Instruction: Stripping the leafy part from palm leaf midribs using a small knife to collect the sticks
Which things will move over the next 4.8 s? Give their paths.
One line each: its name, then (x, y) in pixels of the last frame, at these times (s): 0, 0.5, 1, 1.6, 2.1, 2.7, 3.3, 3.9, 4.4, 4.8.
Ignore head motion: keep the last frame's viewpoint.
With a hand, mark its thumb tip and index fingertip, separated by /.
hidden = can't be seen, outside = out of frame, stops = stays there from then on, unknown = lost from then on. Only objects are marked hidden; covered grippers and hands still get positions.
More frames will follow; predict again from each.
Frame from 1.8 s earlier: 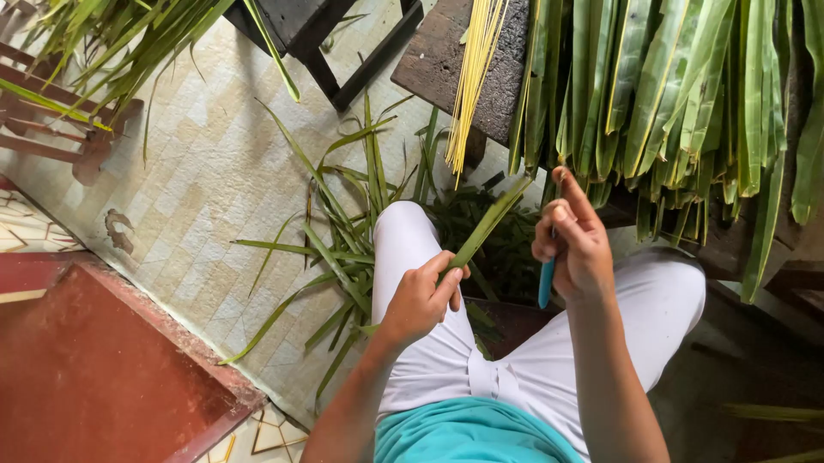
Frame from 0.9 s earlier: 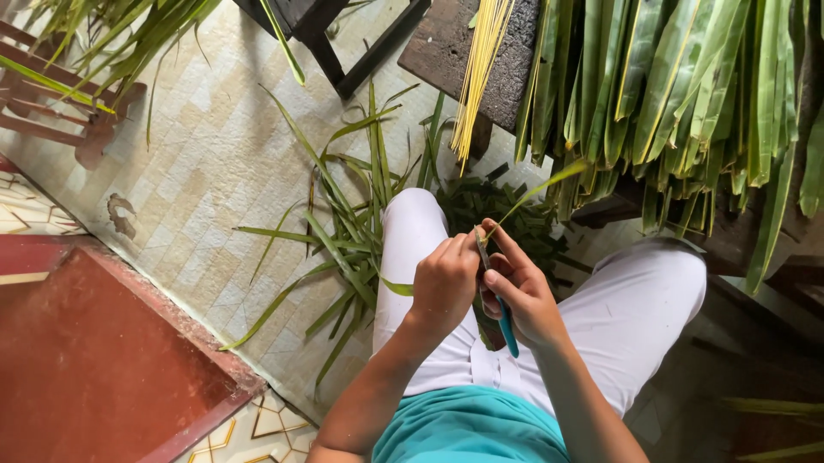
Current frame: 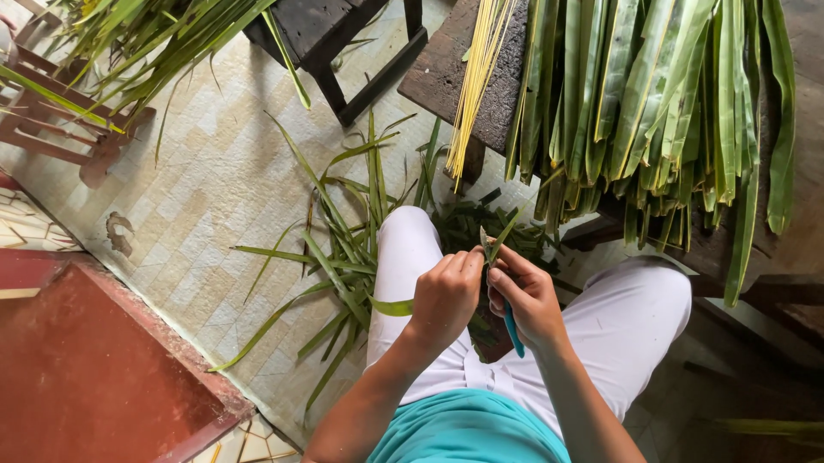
small knife with teal handle: (501, 293) (516, 284) (522, 288) (548, 265) (495, 307) (506, 292) (501, 305) (516, 296) (549, 261) (504, 310)
green palm leaf with midrib: (457, 280) (449, 272) (454, 288) (445, 281) (456, 268) (459, 279) (455, 273) (458, 291) (446, 293) (451, 271)
left hand: (482, 253)/(479, 257) (466, 263)/(471, 247) (470, 272)/(481, 250) (468, 278)/(459, 257) (467, 261)/(475, 275) (469, 270)/(471, 292) (467, 267)/(467, 276) (473, 283)/(471, 303) (452, 289)/(449, 315) (461, 261)/(461, 281)
right hand: (493, 272)/(491, 239) (505, 257)/(505, 221) (516, 260)/(517, 224) (547, 232)/(556, 197) (485, 291)/(487, 251) (496, 272)/(499, 236) (489, 284)/(494, 245) (510, 268)/(510, 235) (553, 231)/(558, 198) (501, 292)/(544, 244)

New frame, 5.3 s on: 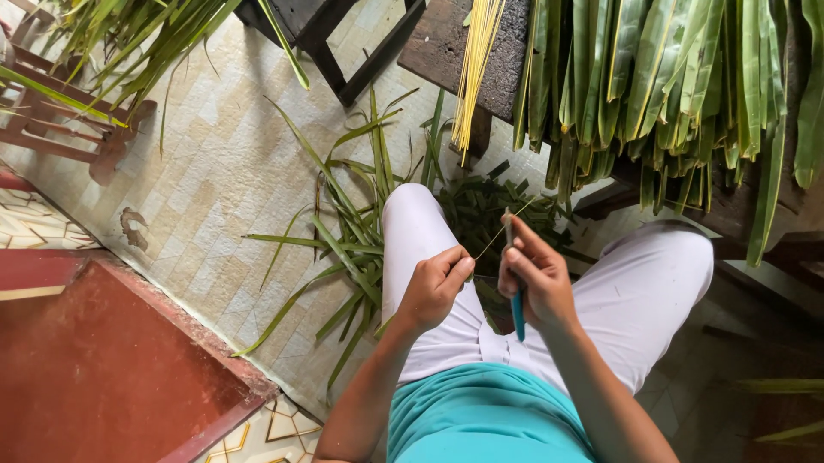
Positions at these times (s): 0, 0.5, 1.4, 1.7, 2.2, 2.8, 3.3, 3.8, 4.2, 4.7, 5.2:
small knife with teal handle: (514, 277) (544, 266) (502, 295) (548, 261) (506, 297) (519, 282) (546, 272) (538, 275) (539, 283) (528, 293) (551, 270)
green palm leaf with midrib: (458, 270) (448, 268) (466, 272) (466, 276) (462, 262) (458, 270) (456, 268) (458, 272) (457, 264) (477, 263) (469, 285)
left hand: (468, 259)/(468, 281) (458, 257)/(456, 282) (486, 277)/(480, 265) (471, 274)/(479, 277) (470, 258)/(473, 263) (467, 268)/(465, 270) (462, 266)/(458, 270) (463, 274)/(463, 269) (463, 262)/(461, 263) (479, 262)/(488, 270) (470, 284)/(470, 304)
right hand: (511, 252)/(515, 214) (548, 238)/(568, 194) (496, 273)/(496, 239) (547, 230)/(552, 194) (496, 275)/(501, 230) (510, 253)/(505, 218) (543, 232)/(547, 191) (530, 244)/(532, 207) (531, 254)/(538, 208) (521, 272)/(518, 226) (547, 244)/(542, 209)

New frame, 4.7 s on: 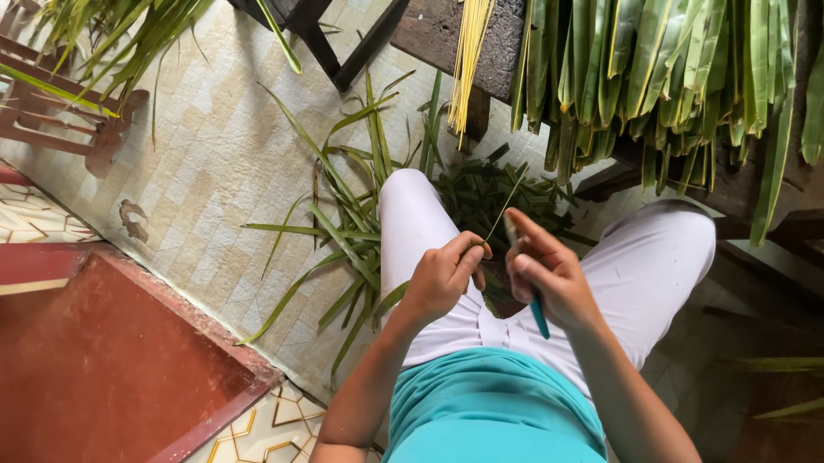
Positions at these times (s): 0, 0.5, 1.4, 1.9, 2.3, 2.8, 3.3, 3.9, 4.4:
small knife with teal handle: (527, 279) (549, 255) (544, 262) (516, 281) (551, 248) (550, 253) (504, 291) stops
green palm leaf with midrib: (474, 251) (467, 273) (481, 251) (490, 234) (481, 249) (483, 250) (489, 228) (495, 227) (499, 230)
left hand: (476, 249)/(486, 258) (468, 272)/(468, 292) (478, 262)/(482, 259) (482, 252)/(484, 275) (471, 267)/(477, 283) (474, 266)/(486, 271) (477, 241)/(486, 213) (483, 233)/(487, 199) (486, 234)/(491, 205)
right hand: (519, 259)/(515, 212) (546, 229)/(540, 193) (539, 235)/(536, 194) (510, 258)/(506, 223) (549, 212)/(547, 173) (548, 216)/(547, 177) (489, 271)/(492, 221) (494, 265)/(495, 214) (496, 268)/(497, 219)

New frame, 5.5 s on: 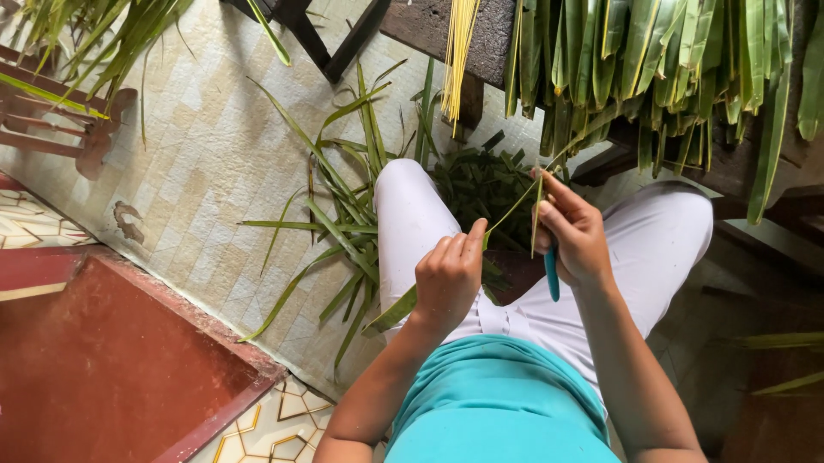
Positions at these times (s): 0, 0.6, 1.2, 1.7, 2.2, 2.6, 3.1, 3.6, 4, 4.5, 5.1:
small knife with teal handle: (547, 240) (511, 266) (501, 258) (529, 239) (506, 264) (561, 232) (546, 254) (512, 283) (558, 256) (571, 245) (533, 276)
green palm leaf with midrib: (489, 231) (486, 223) (474, 224) (480, 231) (479, 224) (468, 238) (476, 236) (491, 227) (485, 234) (479, 237) (472, 223)
left hand: (475, 235)/(484, 218) (478, 231)/(484, 211) (467, 234)/(471, 219) (467, 245)/(474, 231) (459, 239)/(470, 213) (454, 254)/(460, 230) (460, 247)/(469, 226) (481, 239)/(476, 272) (472, 244)/(473, 270) (457, 258)/(459, 265) (450, 242)/(455, 241)
right hand: (540, 204)/(539, 169) (497, 245)/(494, 210) (492, 236)/(488, 204) (521, 209)/(517, 172) (492, 241)/(489, 205) (556, 189)/(557, 149) (545, 215)/(536, 177) (502, 260)/(493, 223) (550, 221)/(545, 178) (565, 209)/(561, 171) (520, 248)/(520, 198)

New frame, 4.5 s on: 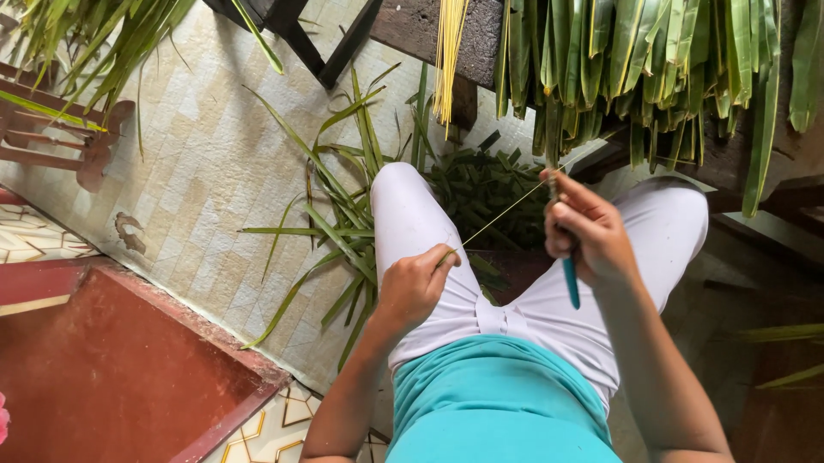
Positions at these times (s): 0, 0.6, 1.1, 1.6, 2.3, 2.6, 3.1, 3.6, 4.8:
small knife with teal handle: (564, 242) (527, 274) (549, 248) (514, 275) (525, 266) (573, 225) (542, 260) (499, 285) (534, 245)
green palm leaf with midrib: (472, 237) (465, 223) (493, 219) (499, 204) (496, 209) (493, 218) (496, 200) (499, 207) (506, 202)
left hand: (451, 258)/(453, 265) (443, 242)/(449, 241) (465, 248)/(468, 257) (470, 242)/(474, 256) (468, 251)/(477, 257) (459, 265)/(468, 269) (464, 242)/(483, 227) (474, 227)/(479, 198) (478, 233)/(488, 195)
right hand: (557, 207)/(553, 168) (513, 247)/(512, 196) (544, 217)/(538, 174) (502, 254)/(492, 220) (517, 238)/(510, 204) (570, 186)/(564, 146) (533, 226)/(527, 185) (486, 266)/(486, 218) (527, 205)/(526, 178)

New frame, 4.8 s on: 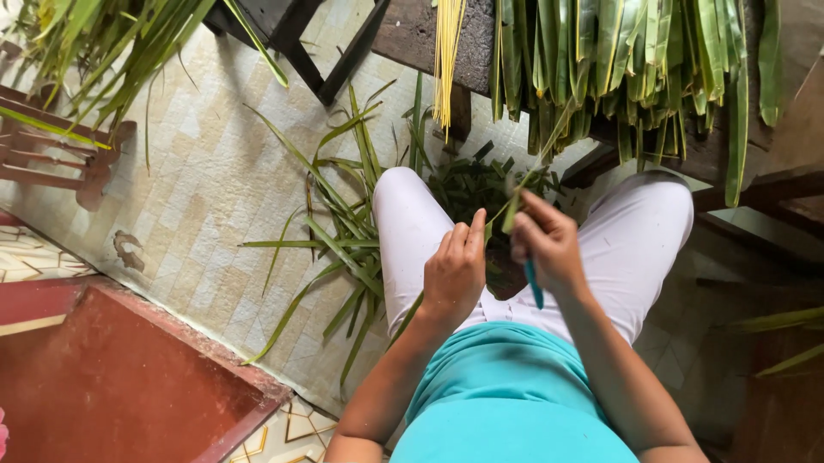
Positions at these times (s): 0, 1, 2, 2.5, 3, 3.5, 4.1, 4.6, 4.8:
small knife with teal handle: (527, 253) (539, 216) (505, 270) (533, 233) (522, 254) (510, 269) (516, 256) (553, 228) (512, 262)
green palm leaf with midrib: (500, 213) (495, 191) (498, 200) (496, 198) (496, 199) (502, 197) (504, 188) (505, 203) (501, 197)
left hand: (474, 243)/(482, 207) (466, 234)/(466, 204) (468, 229)/(478, 219) (465, 231)/(477, 221) (472, 237)/(474, 226) (476, 232)/(485, 207) (476, 226)/(489, 213) (468, 245)/(484, 243) (473, 234)/(488, 234)
right hand: (519, 216)/(517, 191) (534, 179)/(535, 148) (492, 242)/(486, 208) (524, 193)/(519, 161) (512, 218)/(504, 185) (498, 241)/(495, 202) (503, 229)/(503, 192) (546, 185)/(545, 152) (500, 234)/(497, 201)

